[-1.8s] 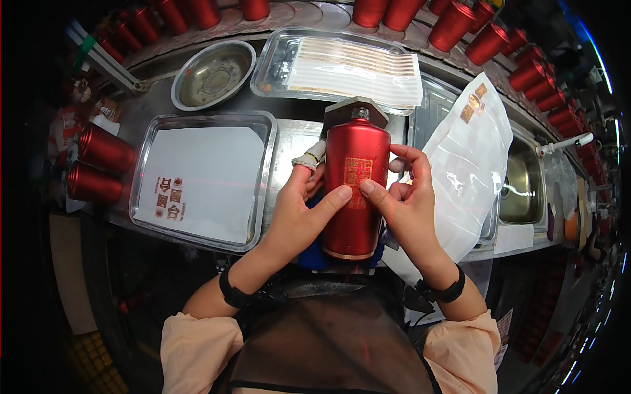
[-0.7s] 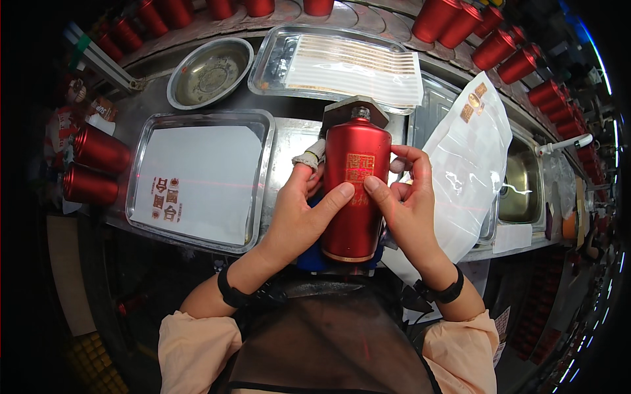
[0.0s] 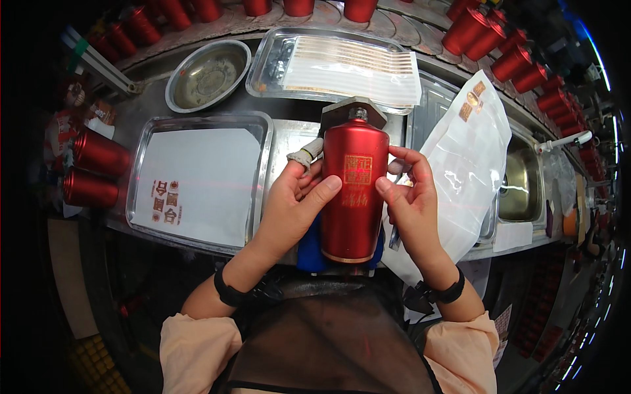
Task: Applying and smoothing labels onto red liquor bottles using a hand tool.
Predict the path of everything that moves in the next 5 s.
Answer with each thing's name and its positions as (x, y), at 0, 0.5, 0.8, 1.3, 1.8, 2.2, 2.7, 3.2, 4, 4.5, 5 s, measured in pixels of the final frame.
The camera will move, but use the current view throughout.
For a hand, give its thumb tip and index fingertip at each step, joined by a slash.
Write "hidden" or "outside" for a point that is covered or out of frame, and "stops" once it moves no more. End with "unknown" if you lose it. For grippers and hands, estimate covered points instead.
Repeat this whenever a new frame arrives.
dark blue scraper: (395, 237) (398, 235) (400, 234) (403, 232) (407, 186) (371, 149) (355, 226) (367, 227) (386, 244) (401, 145) (358, 193)
left hand: (334, 179)/(325, 147) (347, 183)/(331, 150) (347, 183)/(327, 147) (347, 189)/(324, 146) (347, 215)/(326, 155) (344, 211)/(324, 155) (322, 205)/(311, 163) (328, 204)/(326, 154) (321, 236)/(329, 208) (325, 168)/(336, 138) (304, 187)/(311, 145)
right hand: (379, 183)/(391, 149) (367, 186)/(392, 150) (369, 185)/(392, 149) (385, 175)/(394, 153) (401, 188)/(421, 156) (375, 174)/(375, 156) (357, 244)/(349, 243) (366, 229)/(362, 215) (371, 251)/(376, 230) (389, 149)/(402, 131) (364, 214)/(358, 204)

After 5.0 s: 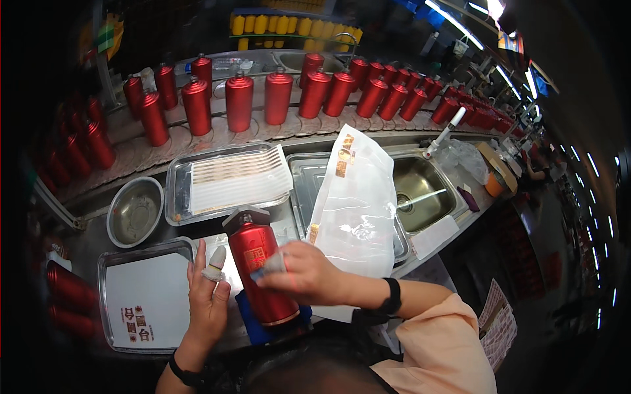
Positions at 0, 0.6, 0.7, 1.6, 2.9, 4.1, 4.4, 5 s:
red bottle with square gold label: (262, 272) (262, 272) (258, 274) (237, 337) outside hidden hidden hidden
red liquor bottle: (75, 323) (75, 323) (75, 323) (75, 323) (75, 323) (177, 342) (258, 309) (272, 277)
dark blue scraper: (262, 272) (282, 230) (298, 232) hidden (243, 262) hidden hidden hidden
left hand: (227, 281)/(221, 251) (217, 244)/(218, 235) (226, 235)/(219, 226) (173, 317)/(182, 308) unknown
right hand: (275, 285)/(263, 278) (274, 233)/(278, 213) (291, 229)/(291, 208) (296, 358)/(249, 318) (208, 248)/(195, 219) (268, 355)/(237, 307) (300, 358)/(278, 282) (306, 323)/(287, 270)

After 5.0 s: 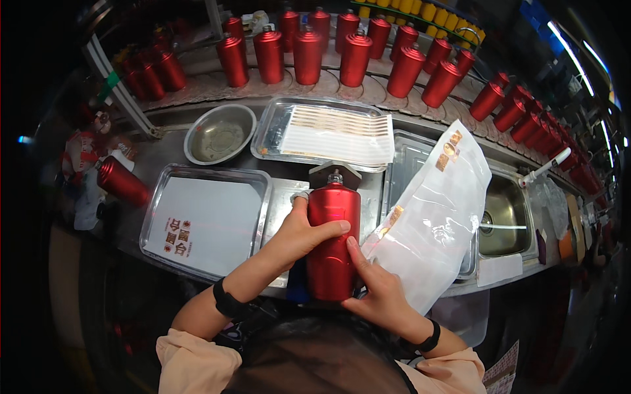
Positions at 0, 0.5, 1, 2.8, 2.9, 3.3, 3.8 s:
dark blue scraper: hidden hidden (389, 288) (224, 240) (225, 238) (228, 226) hidden
gold character label: (183, 238) (183, 238) (183, 238) (186, 220) (186, 219) (187, 213) hidden
left hand: (347, 223)/(323, 204) (317, 234)/(293, 197) (184, 223)/(169, 194) (187, 215)/(183, 197) (186, 216)/(181, 196) (184, 209)/(179, 187) (200, 201)/(200, 177)
right hand: (344, 300)/(352, 238) (350, 297)/(377, 229) (370, 265)/(382, 220) (200, 224)/(189, 213) (203, 224)/(192, 214) (207, 213)/(195, 199) (296, 266)/(276, 229)

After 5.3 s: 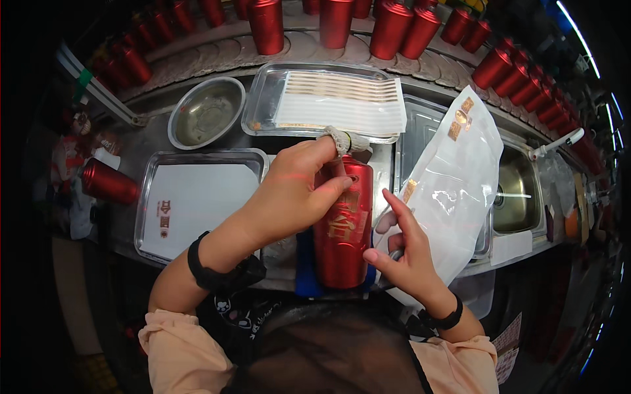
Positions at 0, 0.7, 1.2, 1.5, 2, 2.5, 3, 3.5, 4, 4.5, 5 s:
dark blue scraper: hidden (378, 260) (376, 257) (375, 256) (386, 253) (378, 238) (380, 234) (378, 232) (379, 233) (391, 241) (384, 247)
gold character label: (344, 213) (347, 208) (346, 205) (346, 206) (349, 202) (352, 203) (352, 205) (352, 204) (351, 204) (347, 205) (345, 205)
left hand: (343, 182)/(350, 156) (347, 175)/(353, 144) (346, 172)/(350, 142) (346, 172)/(350, 142) (318, 169)/(311, 144) (344, 194)/(327, 161) (340, 183)/(328, 161) (334, 180)/(326, 161) (340, 186)/(325, 161) (335, 197)/(316, 165) (336, 206)/(320, 171)
right hand: (359, 259)/(383, 192) (361, 225)/(378, 181) (357, 219)/(377, 176) (357, 217)/(379, 175) (367, 212)/(379, 176) (354, 194)/(374, 167) (359, 187)/(375, 165) (359, 182)/(374, 163) (359, 186)/(376, 165) (374, 197)/(378, 168) (366, 204)/(375, 169)

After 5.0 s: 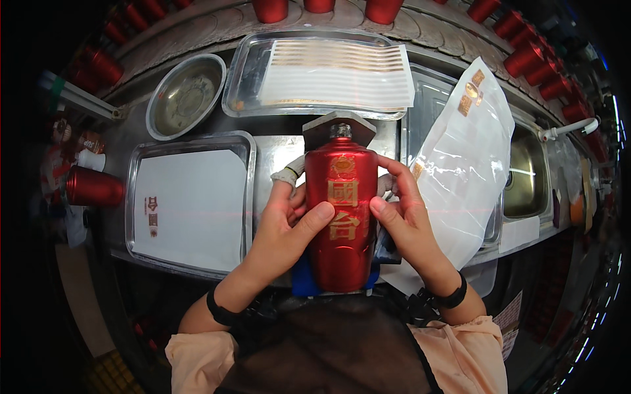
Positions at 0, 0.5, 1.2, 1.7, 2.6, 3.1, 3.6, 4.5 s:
dark blue scraper: (387, 248) (386, 258) (382, 261) (384, 263) (382, 249) (386, 248) (380, 230) (363, 218)
left hand: (332, 206)/(312, 159) (336, 230)/(311, 173) (333, 217)/(317, 170) (343, 225)/(321, 178) (335, 224)/(313, 173) (337, 220)/(315, 171) (336, 176)/(320, 147) (343, 227)/(317, 170)
right hand: (368, 200)/(378, 154) (368, 214)/(382, 160) (361, 222)/(377, 164) (359, 227)/(380, 164) (363, 204)/(370, 168) (369, 200)/(377, 166) (355, 181)/(371, 149) (366, 220)/(365, 189)

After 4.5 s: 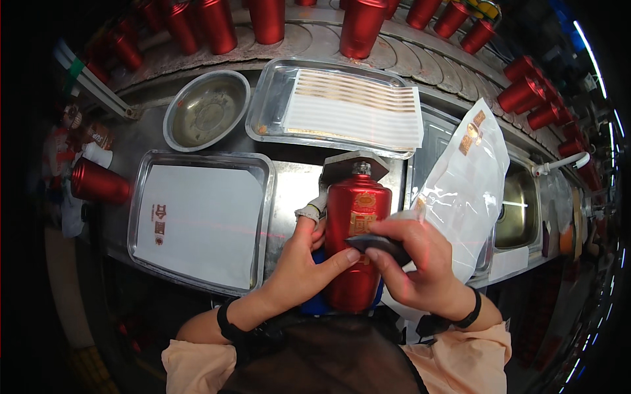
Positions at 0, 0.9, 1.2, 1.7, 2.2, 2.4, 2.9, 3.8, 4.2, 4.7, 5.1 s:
dark blue scraper: (378, 247) (398, 201) (352, 285) (365, 251) (366, 286) (382, 260) (405, 249) (405, 262) (406, 270) (405, 280) (409, 280)
left hand: (355, 254)/(332, 200) (352, 251)/(333, 198) (328, 247)/(322, 209) (324, 242)/(331, 214) (335, 245)/(335, 212) (339, 248)/(332, 213) (347, 248)/(332, 211) (361, 285)/(364, 254) (338, 271)/(331, 247) (344, 280)/(342, 263) (319, 264)/(324, 228)
right hand: (379, 249)/(382, 223) (395, 203)/(399, 184) (364, 304)/(355, 294) (370, 274)/(365, 261) (366, 309)/(364, 308) (375, 259)/(393, 243) (403, 235)/(416, 227) (402, 251)/(418, 244) (403, 264)/(420, 251) (400, 273)/(418, 261) (406, 275)/(423, 262)

